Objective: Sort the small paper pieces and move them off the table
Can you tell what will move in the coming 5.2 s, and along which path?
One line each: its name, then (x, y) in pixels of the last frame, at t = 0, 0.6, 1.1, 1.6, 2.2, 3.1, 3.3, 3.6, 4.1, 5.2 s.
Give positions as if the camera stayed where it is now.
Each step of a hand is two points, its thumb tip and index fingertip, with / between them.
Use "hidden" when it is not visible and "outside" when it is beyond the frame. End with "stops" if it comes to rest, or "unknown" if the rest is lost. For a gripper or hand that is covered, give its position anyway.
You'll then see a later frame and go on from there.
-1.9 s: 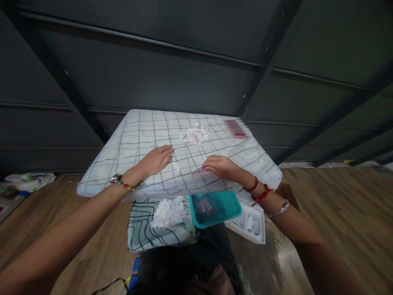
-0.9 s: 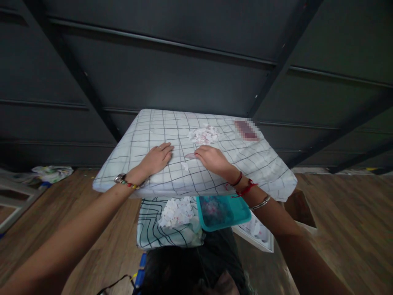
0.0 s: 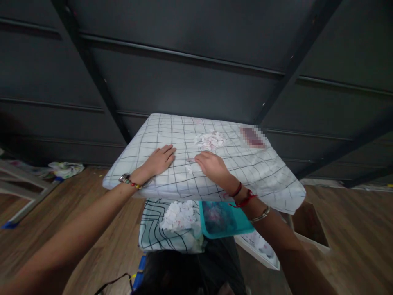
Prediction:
small translucent pink scoop: (191, 161) (186, 192) (214, 150) (216, 147) (213, 137) (219, 155) (215, 155) (217, 160) (221, 166) (226, 174)
left hand: (174, 156)/(176, 150) (173, 157)/(175, 150) (181, 151)/(180, 149) (200, 146)/(201, 138) (195, 145)/(195, 138) (195, 146)/(195, 139) stops
right hand: (198, 162)/(198, 164) (192, 193)/(192, 197) (219, 150)/(217, 153) (221, 145)/(220, 148) (217, 137)/(216, 141) (223, 152)/(223, 156) (220, 156)/(221, 159) (223, 159)/(224, 163) (228, 165)/(229, 169) (234, 176)/(233, 181)

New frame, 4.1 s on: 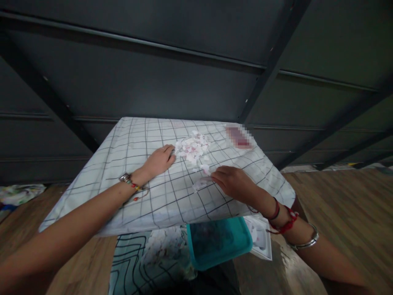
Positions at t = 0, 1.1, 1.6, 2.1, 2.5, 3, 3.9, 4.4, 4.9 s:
small translucent pink scoop: (207, 179) (214, 190) (210, 196) (202, 198) (203, 193) (203, 195) (209, 186) (199, 176) (215, 190)
right hand: (215, 178)/(216, 182) (222, 193)/(221, 197) (223, 198)/(223, 203) (213, 202)/(212, 206) (211, 191)/(215, 195) (208, 195)/(212, 199) (216, 186)/(220, 190) (206, 177)/(209, 179) (225, 187)/(224, 193)

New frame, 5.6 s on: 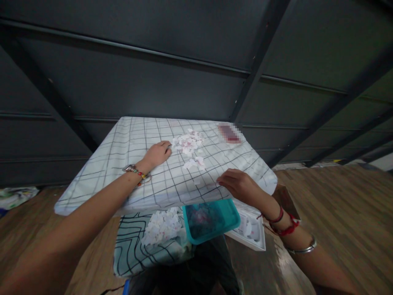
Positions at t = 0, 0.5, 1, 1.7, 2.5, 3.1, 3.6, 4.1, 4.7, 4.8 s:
small translucent pink scoop: (214, 184) (198, 174) (204, 165) (209, 165) (220, 159) (211, 163) (210, 167) (212, 180) (219, 179) (219, 179)
left hand: (170, 150)/(172, 145) (170, 150)/(172, 145) (171, 163)/(169, 153) (182, 171)/(181, 159) (179, 170)/(179, 160) stops
right hand: (220, 183)/(218, 185) (202, 174)/(206, 178) (210, 165)/(212, 169) (216, 165)/(217, 169) (225, 157)/(225, 162) (217, 163)/(219, 168) (217, 166)/(219, 171) (219, 180)/(222, 185) (227, 180)/(229, 186) (228, 179)/(230, 185)

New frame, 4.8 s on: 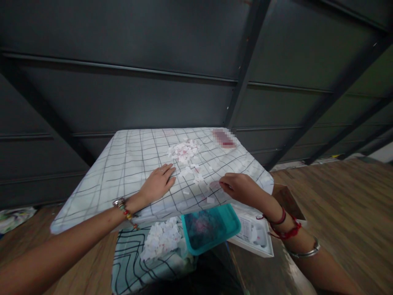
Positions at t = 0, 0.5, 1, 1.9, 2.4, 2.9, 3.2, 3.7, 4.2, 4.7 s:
small translucent pink scoop: (214, 185) (215, 182) (212, 186) (208, 173) (193, 184) (200, 181) (199, 181) (204, 179) (203, 178) (204, 182)
right hand: (223, 184)/(225, 190) (223, 180)/(225, 186) (221, 182)/(223, 188) (211, 172)/(213, 176) (199, 180)/(203, 184) (203, 181)/(206, 185) (203, 180)/(206, 185) (210, 180)/(212, 185) (207, 180)/(209, 184) (212, 181)/(215, 187)

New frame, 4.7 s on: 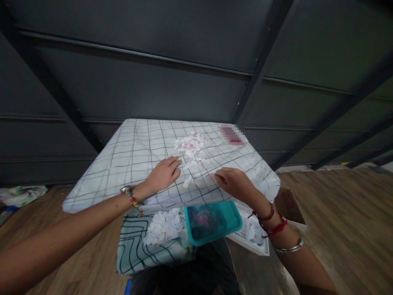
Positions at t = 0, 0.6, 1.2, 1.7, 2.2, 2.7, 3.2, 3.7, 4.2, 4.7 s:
small translucent pink scoop: (211, 177) (219, 192) (221, 193) (224, 174) (203, 175) (197, 172) (195, 174) (191, 183) (174, 177) (175, 190)
left hand: (181, 171)/(182, 162) (181, 171)/(182, 162) (181, 171)/(183, 163) (182, 171)/(182, 162) (181, 171)/(182, 162) (181, 171)/(182, 162) (169, 175)/(170, 163) (159, 176)/(162, 165) unknown
right hand: (219, 177)/(221, 183) (228, 189)/(230, 196) (228, 191)/(229, 198) (235, 172)/(237, 180) (212, 174)/(214, 181) (205, 171)/(207, 178) (200, 173)/(203, 179) (197, 179)/(200, 185) (177, 177)/(180, 182) (181, 188)/(183, 191)

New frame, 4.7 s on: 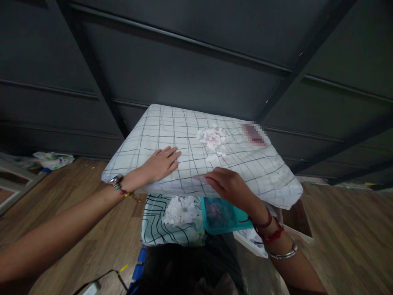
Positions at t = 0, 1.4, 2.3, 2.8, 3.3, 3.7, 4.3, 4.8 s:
small translucent pink scoop: (202, 178) (239, 155) (227, 165) (227, 164) (225, 156) (227, 173) (236, 193) (232, 154)
left hand: (179, 162)/(181, 153) (211, 174)/(202, 152) unknown
right hand: (210, 177)/(208, 181) (246, 157)/(243, 160) (231, 164)/(229, 166) (233, 164)/(231, 166) (230, 157)/(230, 161) (231, 169)/(229, 171) (242, 193)/(240, 196) (238, 155)/(238, 159)

